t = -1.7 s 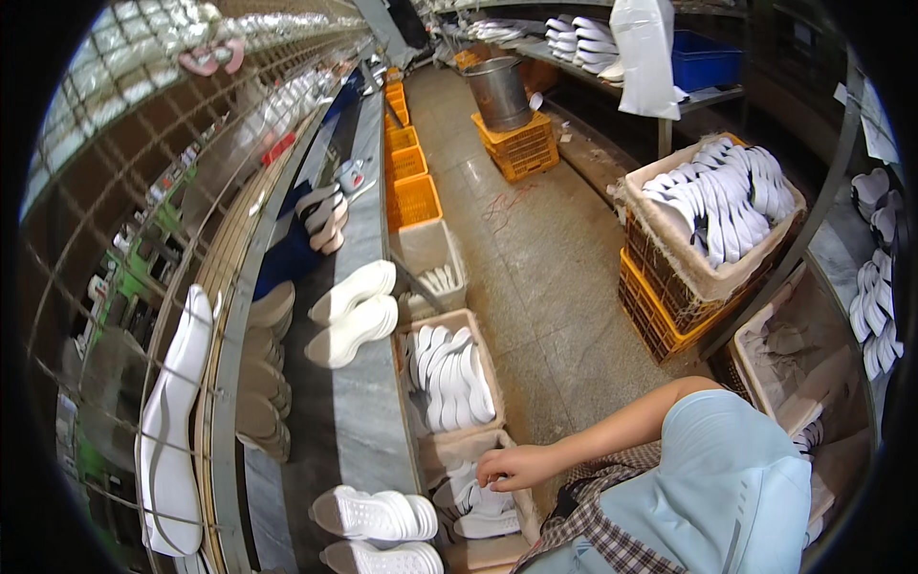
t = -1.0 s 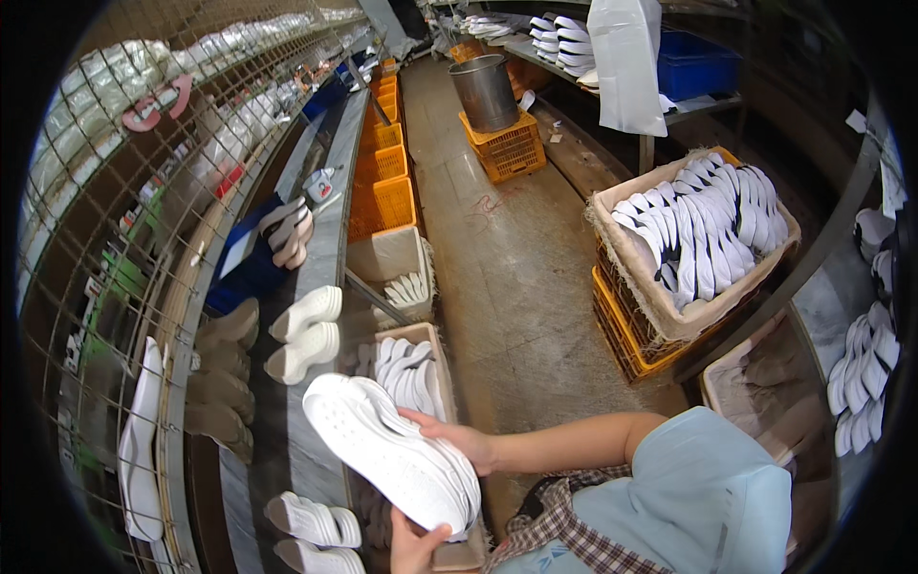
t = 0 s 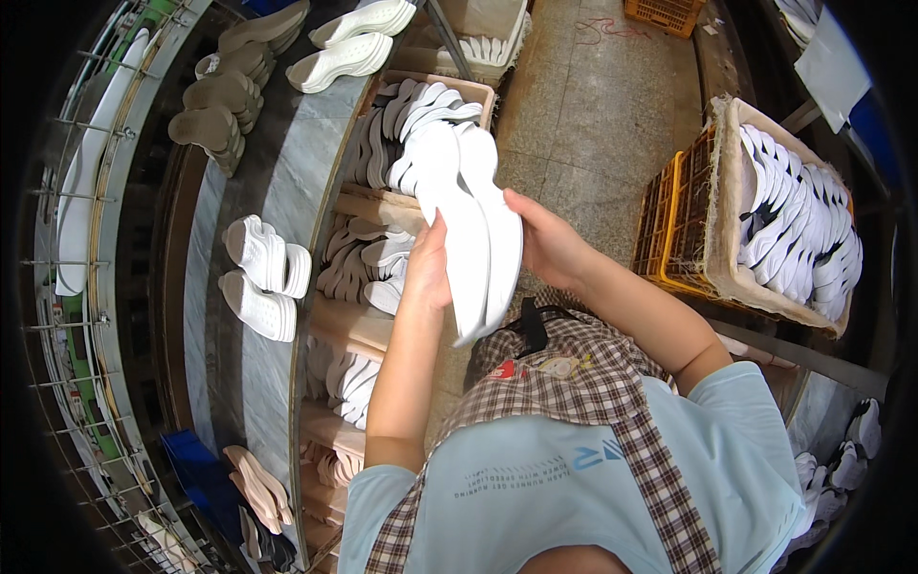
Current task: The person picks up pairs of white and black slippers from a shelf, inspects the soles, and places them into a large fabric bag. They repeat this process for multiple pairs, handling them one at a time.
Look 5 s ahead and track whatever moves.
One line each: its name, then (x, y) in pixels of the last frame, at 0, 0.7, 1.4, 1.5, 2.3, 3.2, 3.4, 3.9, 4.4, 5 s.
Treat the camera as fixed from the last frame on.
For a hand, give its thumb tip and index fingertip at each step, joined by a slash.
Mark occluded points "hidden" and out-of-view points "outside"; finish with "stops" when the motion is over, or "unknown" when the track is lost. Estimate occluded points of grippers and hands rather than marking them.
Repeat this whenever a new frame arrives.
pair of white soles with grey tread: (466, 230) (423, 204) (409, 233) (412, 253) (321, 283) (264, 339) (245, 364) (242, 312) (235, 314) (235, 314)
left hand: (446, 210)/(470, 201) (425, 221)/(420, 193) (434, 236)/(406, 197) (426, 236)/(407, 199) (324, 297)/(367, 265) (300, 342)/(309, 298) (253, 366)/(265, 321) (239, 316)/(248, 306) (219, 243)/(198, 218) (290, 57)/(279, 62)
right hand: (504, 190)/(473, 198) (474, 262)/(464, 204) (476, 283)/(456, 210) (478, 264)/(451, 207) (545, 189)/(474, 180) (380, 409)/(322, 351) (369, 376)/(330, 327) (480, 272)/(474, 267) (540, 287)/(533, 273) (550, 206)/(544, 195)

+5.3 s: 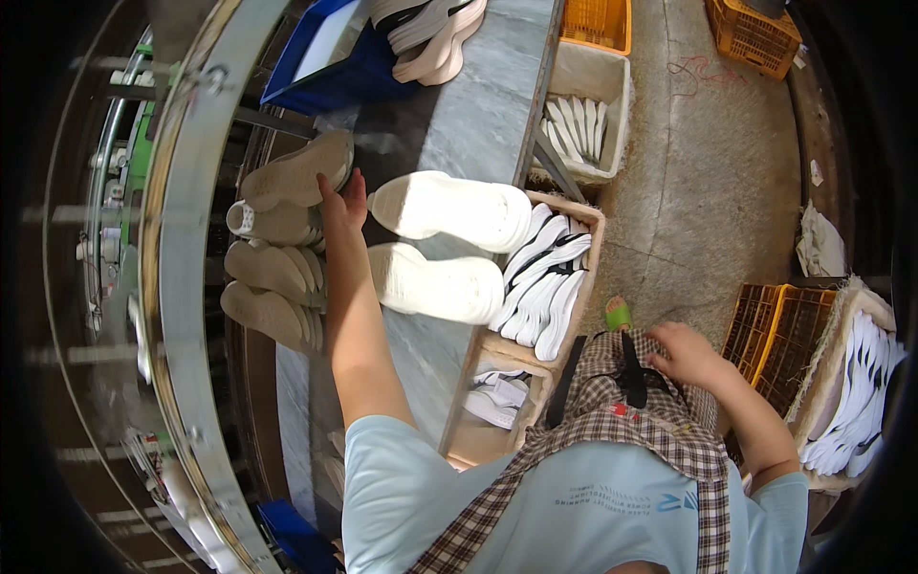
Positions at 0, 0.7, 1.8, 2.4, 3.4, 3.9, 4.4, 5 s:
stack of cream soles with green tread: (297, 172) (292, 178) (522, 133) (649, 122) (702, 136) (687, 92) (679, 71) (675, 58)
left hand: (318, 175)/(343, 172) (310, 164)/(322, 167) (586, 233)/(570, 237) (573, 126)/(567, 137) (633, 142)/(653, 148) (612, 133)/(623, 121) (605, 126)/(607, 105) (610, 108)/(606, 80)
right hand: (651, 363)/(650, 338) (622, 320)/(621, 303) (554, 107)/(519, 139) (690, 92)/(650, 117) (734, 107)/(700, 135) (751, 74)/(698, 68) (750, 69)/(702, 51) (752, 98)/(697, 65)

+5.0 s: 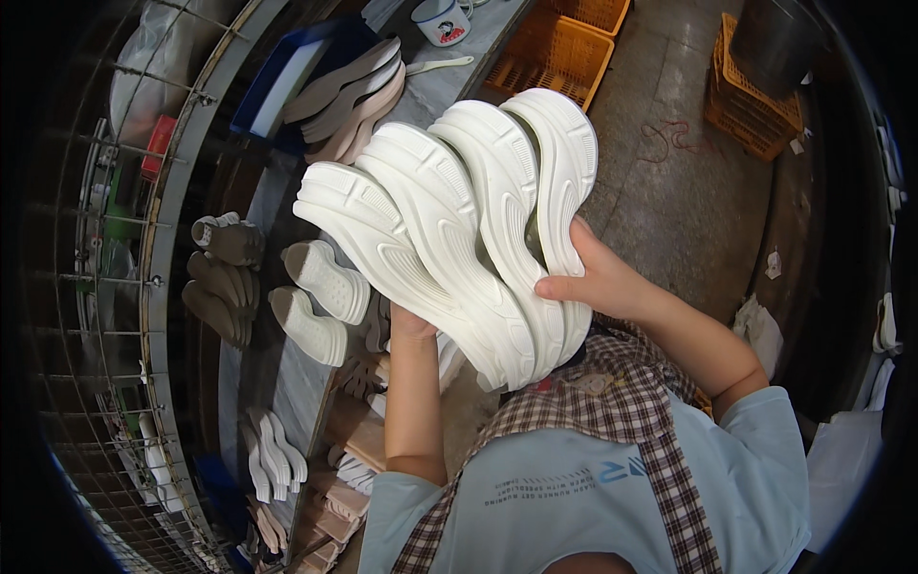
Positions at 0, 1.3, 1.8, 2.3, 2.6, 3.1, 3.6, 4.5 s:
stack of cream soles with green tread: (459, 237) (452, 237) (489, 272) (483, 260) (499, 272) (510, 279) (454, 268) (438, 285)
right hand: (535, 287)/(537, 212) (537, 284)/(532, 211) (569, 240)/(540, 212) (550, 291)/(544, 198) (553, 291)/(542, 213) (561, 290)/(541, 221) (540, 286)/(521, 211) (570, 223)/(512, 189)

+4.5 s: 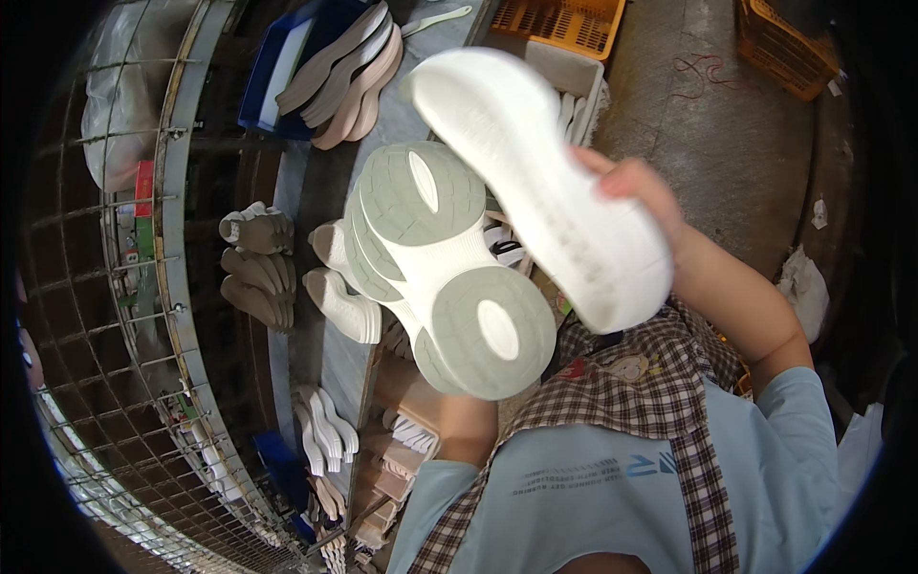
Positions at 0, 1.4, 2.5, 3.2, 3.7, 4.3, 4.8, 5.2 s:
stack of cream soles with green tread: (452, 270) (514, 254) (537, 262) (573, 241) (684, 246) (695, 307) (490, 110) (481, 100)
small stack of cream soles: (331, 247) (331, 247) (331, 247) (400, 251) (685, 252) (690, 287) (484, 96) (495, 103)
left hand: (428, 263)/(460, 222) (413, 245)/(443, 228) (492, 239)/(479, 212) (456, 320)/(412, 304) (638, 229)/(620, 120) (639, 246)/(648, 220) (474, 129)/(459, 136) (470, 122)/(444, 109)
right hand: (589, 197)/(523, 156) (590, 215)/(543, 188) (565, 231)/(542, 224) (580, 208)/(561, 202) (674, 208)/(650, 216) (687, 256)/(675, 265) (625, 142)/(627, 134) (580, 126)/(580, 113)

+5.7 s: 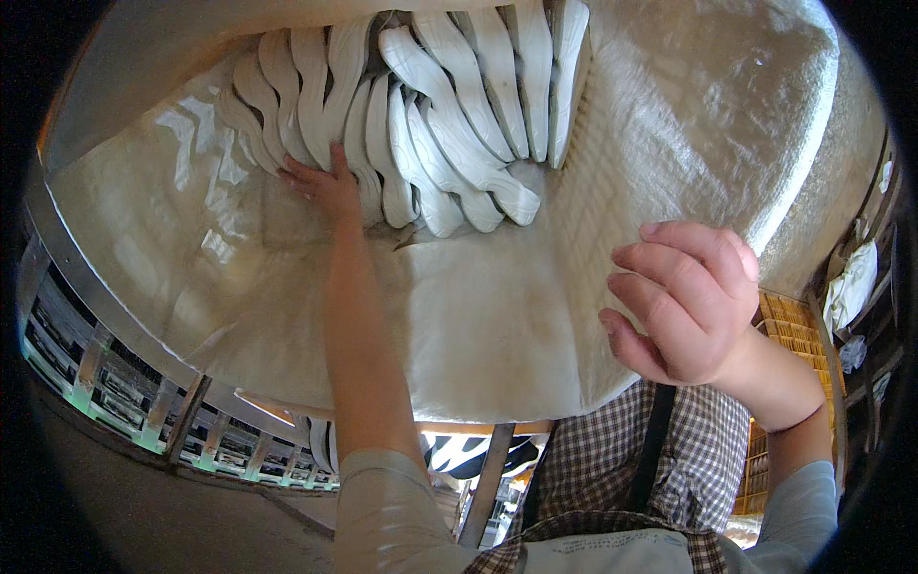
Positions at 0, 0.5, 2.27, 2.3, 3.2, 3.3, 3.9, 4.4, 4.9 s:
stack of cream soles with green tread: (287, 100) (303, 130) stops
small stack of cream soles: (337, 89) (324, 123) hidden hidden hidden hidden hidden hidden hidden
stack of cream soles with green tread: hidden hidden (349, 572) outside outside outside outside outside outside
left hand: (337, 145)/(282, 161) (478, 191)/(385, 178) (362, 535)/(356, 523) (375, 543)/(369, 531) outside outside outside outside outside
right hand: (621, 306)/(626, 274) (621, 359)/(622, 347) (468, 538)/(468, 522) (458, 541)/(457, 523) outside outside outside outside outside

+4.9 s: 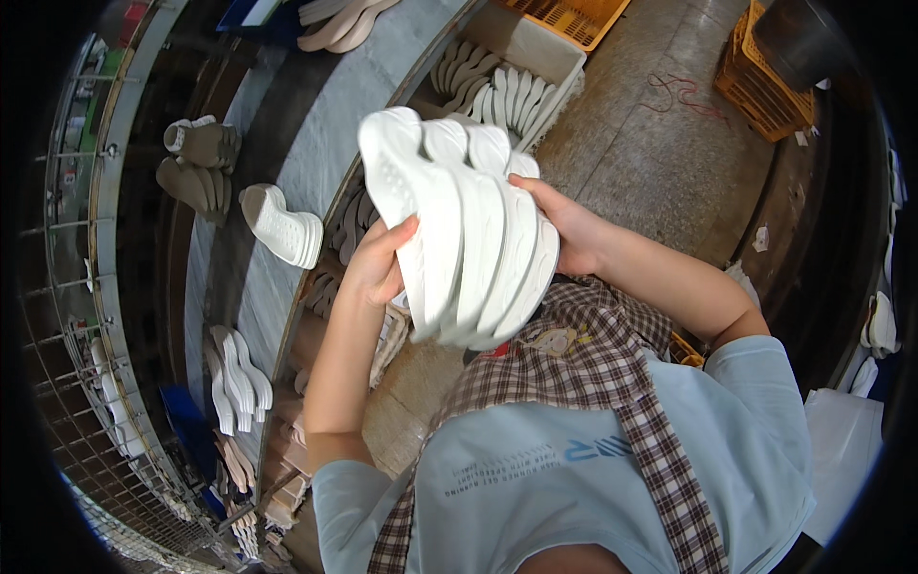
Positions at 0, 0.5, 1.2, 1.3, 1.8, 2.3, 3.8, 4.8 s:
stack of cream soles with green tread: (459, 230) (398, 195) (397, 190) (402, 178) (431, 183) (454, 204) (400, 231) (470, 203)
left hand: (413, 219)/(429, 200) (356, 204)/(377, 167) (332, 211)/(350, 171) (334, 214)/(353, 175) (371, 227)/(392, 196) (379, 241)/(402, 215) (352, 231)/(385, 180) (359, 232)/(387, 183)
right hand: (512, 175)/(478, 204) (477, 237)/(506, 135) (495, 250)/(499, 142) (498, 242)/(502, 133) (515, 195)/(506, 98) (545, 163)/(512, 159) (515, 169)/(455, 155) (528, 181)/(470, 183)

